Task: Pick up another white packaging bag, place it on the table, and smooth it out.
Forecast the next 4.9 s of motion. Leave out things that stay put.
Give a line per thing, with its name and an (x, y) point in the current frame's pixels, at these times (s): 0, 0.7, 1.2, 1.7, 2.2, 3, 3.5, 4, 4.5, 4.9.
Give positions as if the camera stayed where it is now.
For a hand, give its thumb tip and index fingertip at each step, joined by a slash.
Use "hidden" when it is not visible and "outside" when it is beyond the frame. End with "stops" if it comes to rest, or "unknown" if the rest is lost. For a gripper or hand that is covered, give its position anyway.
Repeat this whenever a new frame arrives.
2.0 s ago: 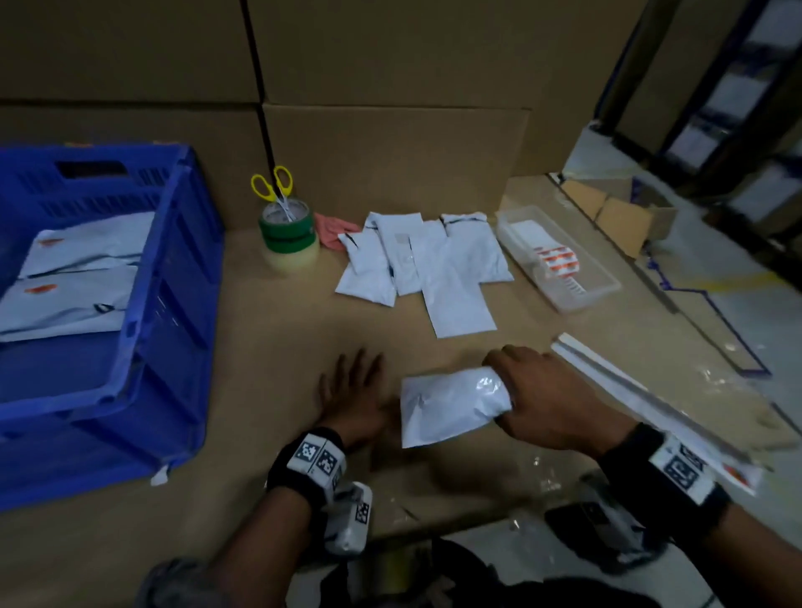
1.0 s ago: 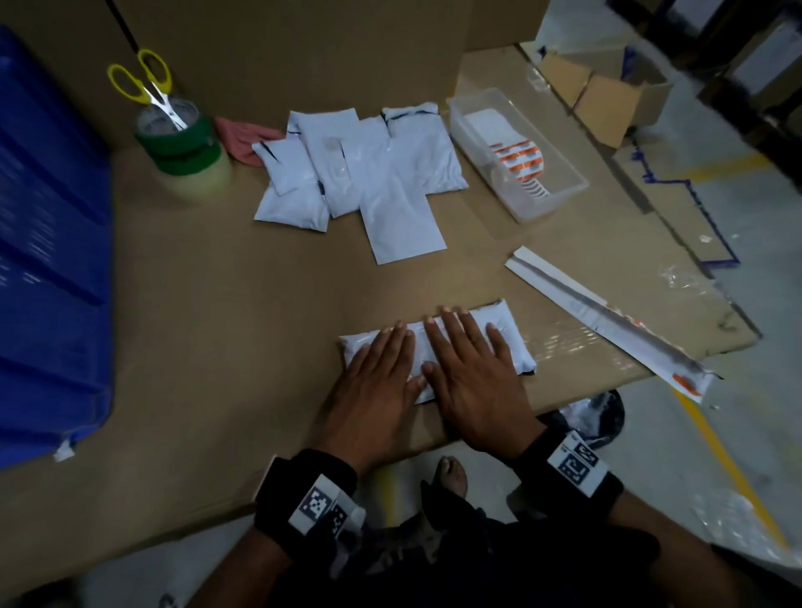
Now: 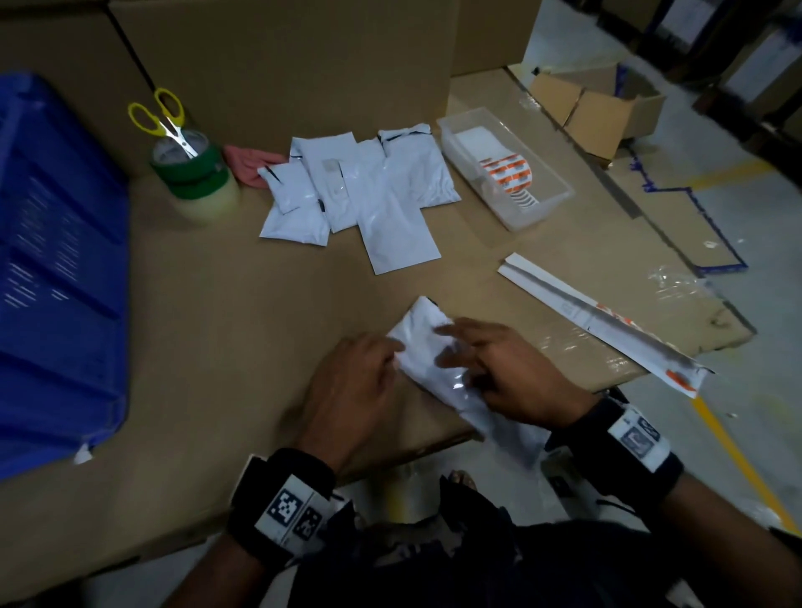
white packaging bag: (461, 379) (495, 351) (487, 348) (486, 353) (470, 353) (459, 353) stops
left hand: (396, 364)/(404, 361) (435, 364)/(436, 326) (430, 352)/(420, 322) (411, 352)/(429, 313) (436, 336)/(465, 309) (415, 376)/(400, 341) (424, 382)/(402, 341) (416, 387)/(401, 337) (420, 391)/(388, 332) (405, 403)/(373, 334)
right hand: (475, 378)/(440, 370) (466, 368)/(457, 334) (473, 358)/(470, 322) (539, 352)/(532, 342) (472, 400)/(456, 390) (448, 368)/(445, 332) (455, 365)/(457, 325) (456, 371)/(455, 331) (444, 369)/(440, 334) (424, 390)/(415, 357)

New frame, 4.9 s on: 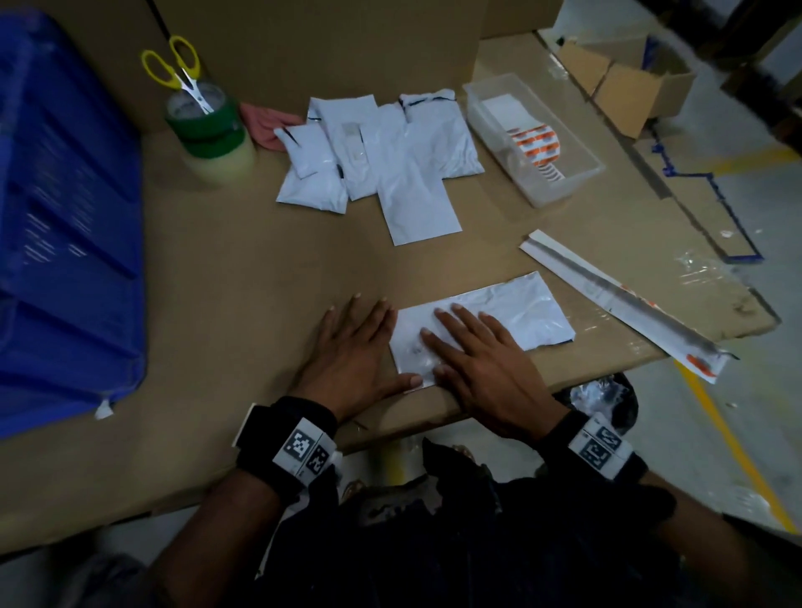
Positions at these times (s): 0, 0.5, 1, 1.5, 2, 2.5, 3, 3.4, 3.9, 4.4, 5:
white packaging bag: (479, 327) (478, 330) (472, 331) (480, 330) (478, 330) (477, 331) (477, 334) (478, 336) (467, 341) (467, 336) (474, 336)
left hand: (423, 375)/(391, 305) (422, 376)/(392, 304) (427, 382)/(422, 310) (427, 371)/(416, 300) (424, 378)/(413, 308) (423, 380)/(414, 308) (422, 380)/(413, 307) (427, 386)/(439, 305) (463, 359)/(443, 298) (474, 370)/(450, 310) (436, 386)/(418, 320)
right hand: (443, 362)/(433, 330) (452, 368)/(439, 344) (491, 320)/(504, 284) (440, 327)/(470, 285) (419, 336)/(464, 288) (428, 341)/(468, 291) (445, 349)/(447, 310) (471, 329)/(479, 291) (503, 326)/(512, 283) (489, 336)/(512, 288) (451, 368)/(437, 333)

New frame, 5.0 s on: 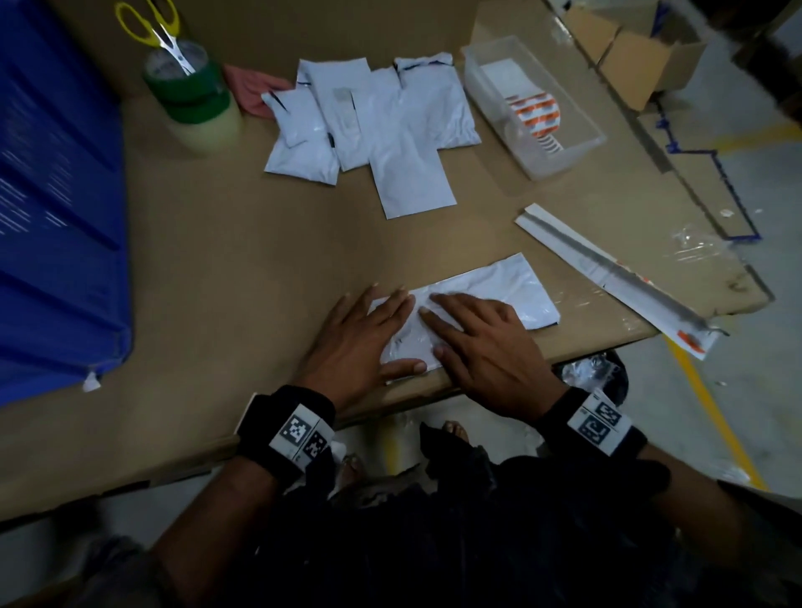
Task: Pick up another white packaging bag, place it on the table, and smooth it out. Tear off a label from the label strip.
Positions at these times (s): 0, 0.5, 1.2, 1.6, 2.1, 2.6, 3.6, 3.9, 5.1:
white packaging bag: (466, 311) (466, 312) (458, 315) (451, 318) (462, 318) (460, 317) (454, 320) stops
long white strip of orange labels: (617, 278) (617, 278) (617, 278) (617, 278) (617, 278) (613, 268) (623, 233) (527, 202) (454, 206)
small orange barcode label: hidden hidden hidden hidden hidden hidden (609, 230) (520, 198) (463, 213)
left hand: (426, 360)/(410, 295) (423, 369)/(406, 290) (424, 369)/(420, 299) (425, 371)/(420, 304) (437, 345)/(438, 297) (445, 337)/(441, 301) (542, 225)/(567, 195) (452, 214)/(491, 159) (447, 186)/(449, 196)
right hand: (442, 342)/(429, 307) (426, 354)/(416, 322) (457, 325)/(464, 287) (481, 318)/(487, 281) (563, 144)/(564, 128) (621, 256)/(625, 248) (623, 233)/(640, 210) (545, 208)/(559, 177) (483, 224)/(485, 207)

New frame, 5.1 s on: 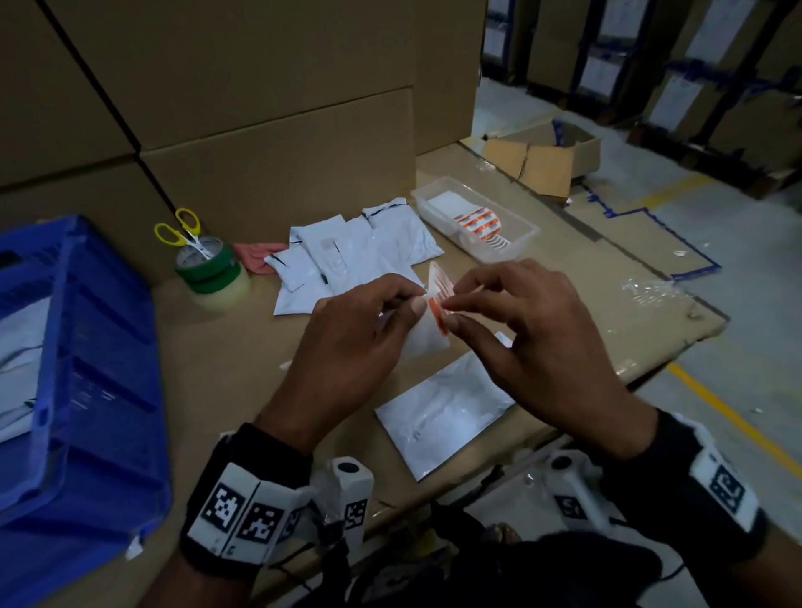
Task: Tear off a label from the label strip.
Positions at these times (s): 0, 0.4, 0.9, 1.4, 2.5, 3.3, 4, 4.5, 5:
long white strip of orange labels: (429, 311) (483, 295) (579, 279) (596, 264) (551, 275) (539, 290) (546, 279) (533, 268) (532, 259)
small orange barcode label: (437, 313) (500, 301) (578, 286) (593, 271) (562, 285) (544, 289) (543, 285) (530, 286) (538, 263)
left hand: (421, 298)/(425, 304) (467, 295)/(474, 292) (555, 277)/(565, 271) (579, 260)/(585, 253) (529, 301)/(540, 254) (496, 274)/(507, 267) (501, 264)/(505, 263) (497, 251)/(498, 256) (519, 245)/(509, 247)
right hand: (454, 318)/(452, 306) (495, 296)/(493, 298) (592, 286)/(588, 285) (612, 293)/(609, 282) (592, 270)/(577, 267) (566, 296)/(549, 274) (561, 294)/(551, 273) (546, 288)/(543, 274) (551, 265)/(546, 257)

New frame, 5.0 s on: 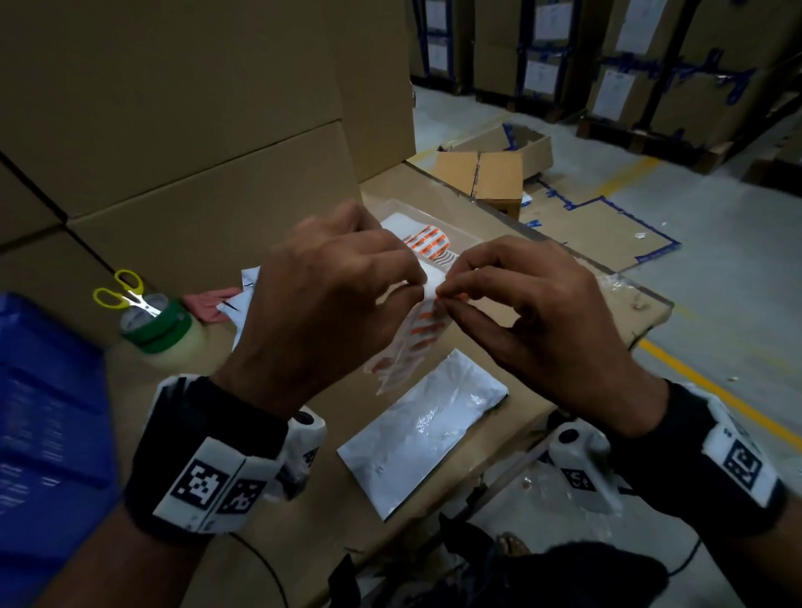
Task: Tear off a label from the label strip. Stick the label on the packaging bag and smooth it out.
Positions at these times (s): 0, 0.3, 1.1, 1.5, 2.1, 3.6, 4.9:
long white strip of orange labels: (424, 301) (422, 301) (446, 309) (442, 302) (458, 307) (527, 290) (519, 328)
small orange barcode label: (442, 297) (441, 296) (463, 269) (466, 273) (462, 279) (635, 278) (404, 421)
left hand: (418, 284)/(410, 287) (418, 287)/(415, 281) (408, 259)/(403, 259) (430, 257)/(437, 247) (423, 280)/(420, 272) (494, 290)/(507, 286) (357, 460)/(353, 449)
right hand: (454, 298)/(450, 290) (453, 295)/(453, 291) (471, 265)/(475, 262) (474, 274)/(477, 271) (472, 275)/(475, 273) (625, 285)/(645, 272) (403, 425)/(389, 416)

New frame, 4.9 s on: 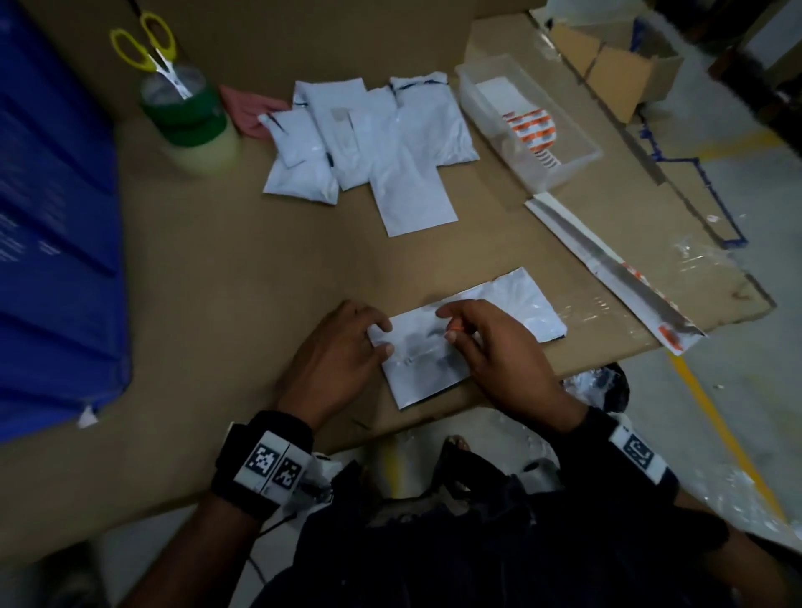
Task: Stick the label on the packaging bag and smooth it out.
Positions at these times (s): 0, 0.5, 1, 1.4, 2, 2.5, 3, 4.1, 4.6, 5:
small orange barcode label: (454, 326) (425, 350) (412, 349) (420, 340) (442, 319) (426, 337) (422, 339) (407, 348) (423, 338) (416, 346)
left hand: (390, 346)/(389, 334) (391, 354)/(390, 341) (392, 353)/(388, 339) (392, 355)/(389, 341) (393, 354)/(388, 340) (392, 354)/(387, 340) (392, 354)/(387, 339) (381, 357)/(384, 337) (386, 320)/(386, 320) (410, 347)/(401, 333)
right hand: (452, 329)/(439, 314) (432, 341)/(426, 295) (416, 339)/(416, 299) (430, 339)/(433, 298) (445, 320)/(436, 305) (431, 329)/(419, 311) (428, 336)/(420, 337) (401, 355)/(412, 330) (427, 333)/(427, 311) (425, 343)/(418, 303)

